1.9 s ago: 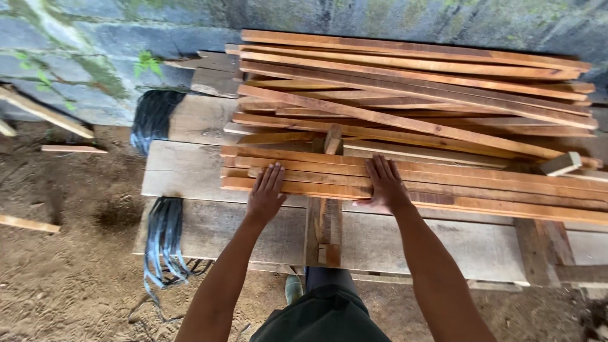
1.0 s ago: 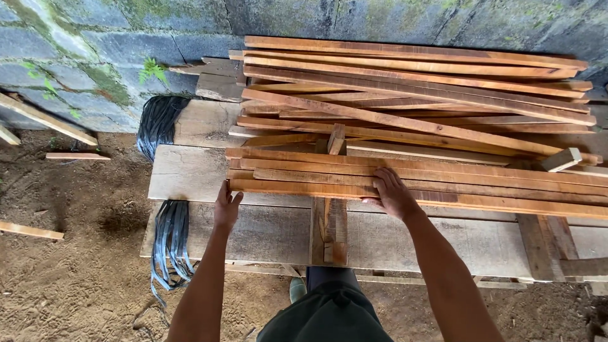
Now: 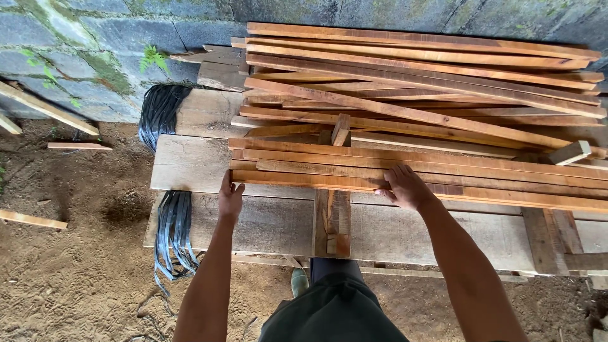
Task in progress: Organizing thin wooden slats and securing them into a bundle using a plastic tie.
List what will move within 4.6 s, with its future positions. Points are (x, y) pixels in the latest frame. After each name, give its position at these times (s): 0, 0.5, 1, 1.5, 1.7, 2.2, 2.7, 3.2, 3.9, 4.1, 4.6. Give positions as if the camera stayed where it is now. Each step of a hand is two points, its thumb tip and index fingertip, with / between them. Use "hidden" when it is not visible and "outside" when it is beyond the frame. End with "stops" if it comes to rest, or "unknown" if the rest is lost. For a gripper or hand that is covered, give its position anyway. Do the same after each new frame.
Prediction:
wooden slat stack with short pale top slat: (444, 179) (444, 179) (444, 179) (444, 179) (444, 179) (437, 178) (437, 178) (431, 177) (424, 176) stops
left hand: (244, 184)/(227, 169) (246, 185)/(226, 168) (230, 178)/(228, 173) (232, 178)/(230, 173) (231, 174)/(229, 171) (223, 168)/(225, 167) (224, 169)/(226, 162) (223, 171)/(227, 164) (226, 166)/(230, 166) (222, 163)/(223, 161) (225, 150)/(228, 148)
right hand: (379, 191)/(388, 180) (372, 192)/(379, 178) (373, 193)/(380, 177) (375, 189)/(382, 175) (377, 189)/(383, 176) (389, 178)/(389, 168) (386, 179)/(390, 169) (372, 180)/(374, 168) (362, 176)/(363, 169) (365, 172)/(368, 167) (384, 168)/(383, 157)

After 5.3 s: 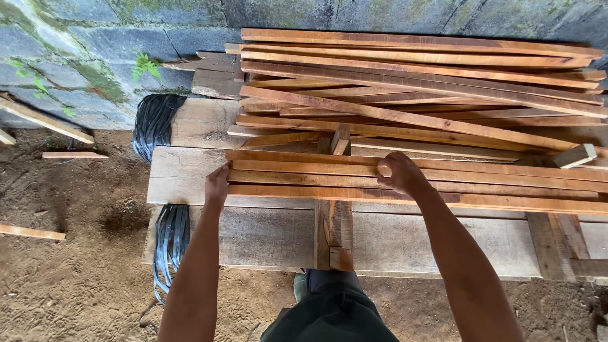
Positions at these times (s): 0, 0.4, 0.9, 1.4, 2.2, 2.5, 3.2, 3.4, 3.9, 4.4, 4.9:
left hand: (228, 167)/(229, 164) (228, 168)/(230, 164) (231, 168)/(231, 167) (226, 159)/(229, 159) (229, 162)/(231, 166) (232, 163)/(232, 163) (307, 206)/(299, 167) (308, 202)/(300, 166) (213, 170)/(199, 157) (237, 171)/(223, 163) (317, 199)/(310, 165)
right hand: (376, 178)/(379, 167) (374, 179)/(376, 168) (374, 178)/(372, 167) (374, 172)/(375, 158) (374, 171)/(380, 162) (376, 171)/(380, 158) (369, 206)/(380, 164) (366, 202)/(379, 163) (368, 204)/(378, 165) (369, 207)/(378, 165) (366, 198)/(378, 165)

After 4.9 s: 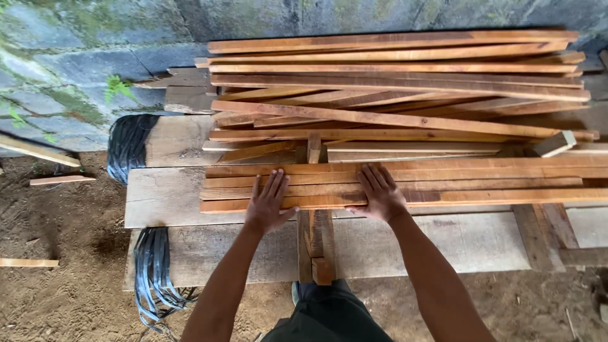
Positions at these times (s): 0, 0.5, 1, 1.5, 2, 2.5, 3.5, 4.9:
wooden slat stack with dark patch: (424, 198) (424, 198) (424, 198) (424, 198) (424, 198) (424, 198) (415, 203) (404, 236)
left hand: (298, 210)/(287, 176) (316, 211)/(316, 178) (335, 215)/(348, 170) (325, 211)/(340, 164) (330, 219)/(345, 170) (370, 212)/(391, 171) (359, 214)/(379, 180) (369, 250)/(362, 237)
right hand: (346, 205)/(356, 171) (344, 206)/(356, 172) (343, 213)/(354, 168) (440, 210)/(434, 166) (499, 209)/(499, 172) (495, 205)/(498, 169) (499, 207)/(491, 171) (491, 245)/(487, 228)

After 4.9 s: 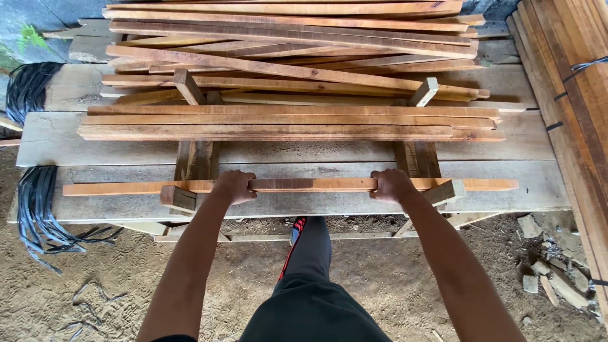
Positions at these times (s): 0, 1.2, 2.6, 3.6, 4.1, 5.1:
wooden slat stack with short pale top slat: (277, 131) (277, 131) (277, 131) (283, 135) (282, 140) (280, 144)
left hand: (254, 196)/(253, 186) (259, 187)/(246, 188) (268, 177)/(262, 182) (251, 129)/(249, 139) (251, 133)/(250, 145) (248, 144)/(247, 143)
right hand: (371, 195)/(373, 182) (365, 185)/(375, 191) (296, 183)/(302, 191) (374, 130)/(372, 144) (375, 137)/(371, 148) (362, 142)/(365, 140)

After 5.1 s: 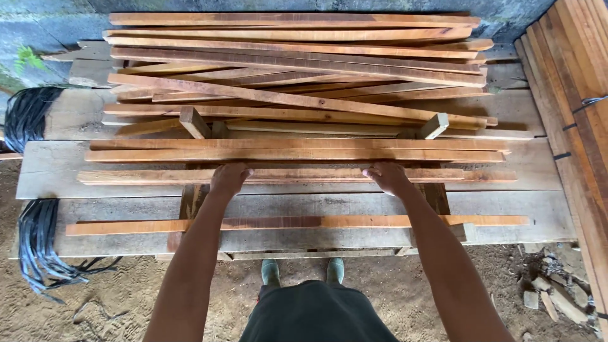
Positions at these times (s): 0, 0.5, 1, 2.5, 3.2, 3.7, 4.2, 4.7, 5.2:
wooden slat stack with short pale top slat: (282, 175) (280, 177) (276, 196) (281, 210) (275, 213) (276, 207) stops
left hand: (249, 173)/(247, 171) (248, 173)/(243, 174) (244, 195)/(243, 193) (265, 233)/(265, 209) (253, 213)/(236, 208) (243, 198)/(236, 199) (238, 149)/(240, 159) (237, 152)/(236, 161) (237, 157)/(238, 168)
right hand: (366, 173)/(369, 169) (365, 175)/(368, 174) (366, 194)/(369, 191) (359, 233)/(352, 209) (357, 214)/(372, 211) (361, 199)/(372, 202) (383, 147)/(383, 161) (385, 150)/(382, 160) (382, 155)/(376, 169)

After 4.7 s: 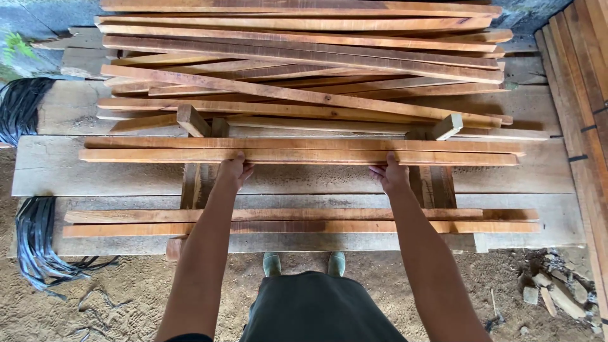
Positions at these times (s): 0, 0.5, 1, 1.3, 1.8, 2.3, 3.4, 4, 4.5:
orange wooden slat stack: (299, 156) (297, 162) (294, 163) (296, 163) (296, 184) (296, 202) stops
left hand: (239, 152)/(237, 160) (238, 158)/(239, 168) (240, 163)/(239, 157) (243, 164)/(238, 157) (242, 189)/(238, 180) (242, 200)/(240, 198) (239, 192)/(233, 198) (236, 194)/(233, 200) (238, 186)/(236, 196)
right hand: (394, 152)/(389, 161) (390, 157)/(383, 171) (371, 161)/(373, 155) (371, 162)/(376, 157) (372, 181)/(376, 175) (374, 203)/(377, 197) (366, 201)/(378, 195) (360, 192)/(373, 197) (366, 187)/(377, 192)

